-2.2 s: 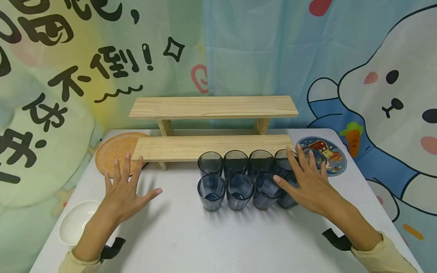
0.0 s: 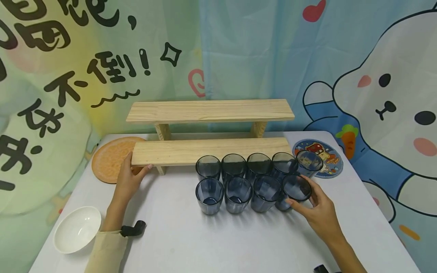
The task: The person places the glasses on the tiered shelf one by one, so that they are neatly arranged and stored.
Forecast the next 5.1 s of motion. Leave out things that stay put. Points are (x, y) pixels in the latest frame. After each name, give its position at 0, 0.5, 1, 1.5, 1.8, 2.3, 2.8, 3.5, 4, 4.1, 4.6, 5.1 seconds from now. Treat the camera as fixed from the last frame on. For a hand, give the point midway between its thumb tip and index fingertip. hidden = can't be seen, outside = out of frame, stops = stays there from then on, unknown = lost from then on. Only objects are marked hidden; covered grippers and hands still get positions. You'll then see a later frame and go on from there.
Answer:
blue tinted glass: (293, 193) (293, 193) (294, 193) (298, 191) (305, 181) (310, 138) (295, 104) (284, 92) stops
right hand: (297, 185) (297, 185) (297, 186) (303, 182) (311, 171) (316, 129) (300, 94) (291, 88) (290, 81) (290, 80) (311, 82) (301, 144)

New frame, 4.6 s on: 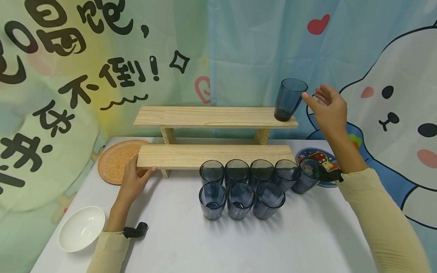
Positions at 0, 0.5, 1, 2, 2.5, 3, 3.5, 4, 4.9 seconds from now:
blue tinted glass: (268, 200) (268, 200) (268, 200) (268, 200) (268, 200) (275, 195) (284, 165) (274, 124) (255, 101)
right hand: (315, 90) (304, 151) (281, 189) (272, 192) (271, 192) (277, 186) (288, 155) (278, 113) (258, 93)

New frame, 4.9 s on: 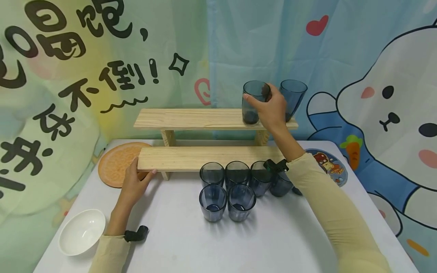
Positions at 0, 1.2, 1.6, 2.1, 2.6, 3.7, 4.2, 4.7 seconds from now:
blue tinted glass: (241, 203) (241, 203) (241, 203) (241, 203) (241, 203) (241, 203) (243, 198) (248, 156)
right hand: (257, 94) (264, 90) (267, 102) (268, 141) (251, 190) (245, 195) (248, 188) (252, 148)

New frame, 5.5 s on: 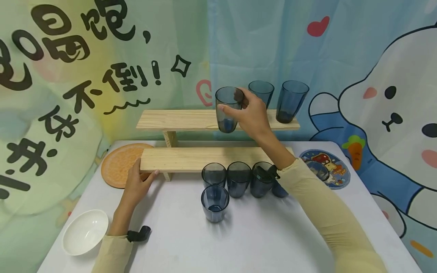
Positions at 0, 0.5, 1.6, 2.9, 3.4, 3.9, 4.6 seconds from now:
blue tinted glass: (229, 109) (224, 101) stops
right hand: (232, 99) (228, 94) (229, 88) (225, 177) (220, 195) (220, 198) (212, 197)

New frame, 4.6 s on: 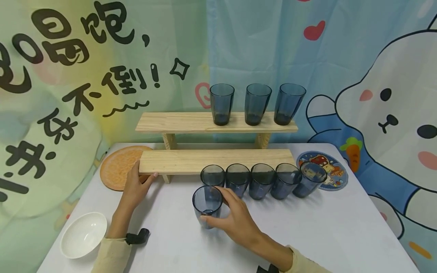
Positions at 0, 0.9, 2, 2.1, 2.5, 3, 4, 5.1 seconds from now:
blue tinted glass: (208, 206) (182, 135) (186, 105) stops
right hand: (211, 198) (186, 129) (190, 95) (190, 95) (193, 93) (195, 104) (318, 153) (314, 172)

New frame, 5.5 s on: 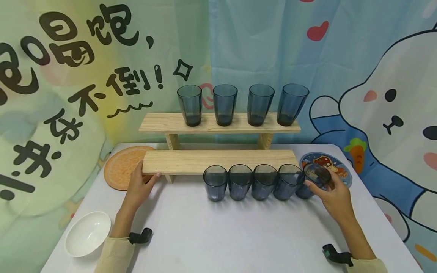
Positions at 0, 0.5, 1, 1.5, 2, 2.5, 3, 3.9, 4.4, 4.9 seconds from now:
blue tinted glass: (313, 180) (320, 166) (304, 144) (253, 138) (203, 137) (166, 127) (151, 112) (149, 107) (151, 106) (153, 106)
right hand: (318, 172) (324, 157) (307, 136) (255, 128) (207, 128) (170, 117) (155, 101) (154, 94) (156, 93) (164, 98)

